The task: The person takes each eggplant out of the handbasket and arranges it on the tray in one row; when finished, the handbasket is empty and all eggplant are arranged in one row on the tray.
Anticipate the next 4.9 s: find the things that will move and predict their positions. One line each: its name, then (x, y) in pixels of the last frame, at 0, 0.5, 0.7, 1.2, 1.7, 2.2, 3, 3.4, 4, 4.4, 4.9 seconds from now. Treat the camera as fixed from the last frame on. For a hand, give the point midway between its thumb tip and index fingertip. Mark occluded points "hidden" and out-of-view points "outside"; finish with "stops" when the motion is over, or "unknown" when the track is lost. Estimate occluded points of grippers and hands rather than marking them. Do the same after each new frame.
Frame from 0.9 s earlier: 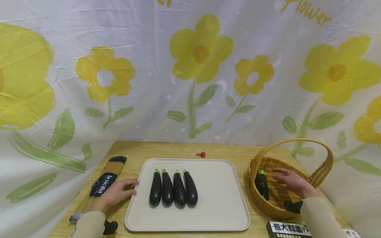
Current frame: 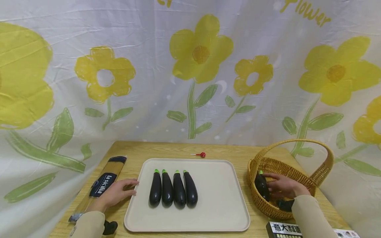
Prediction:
dark purple eggplant with green stem: (262, 185) (262, 185) (262, 185) (270, 187) (278, 192) (283, 184) (272, 208) (252, 212) (218, 193) (207, 191) (202, 191)
right hand: (257, 179) (256, 179) (256, 180) (262, 178) (266, 182) (270, 174) (258, 196) (238, 199) (207, 184) (197, 183) (194, 183)

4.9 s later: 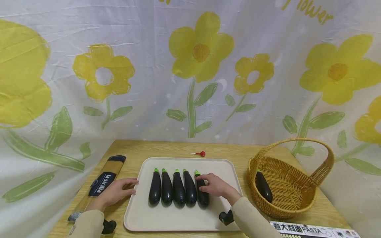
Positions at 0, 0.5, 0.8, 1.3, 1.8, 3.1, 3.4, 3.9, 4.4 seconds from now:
right hand: (194, 183) (197, 186) (202, 191) (203, 194) (246, 184) (254, 175) (253, 179) (252, 179) (256, 176)

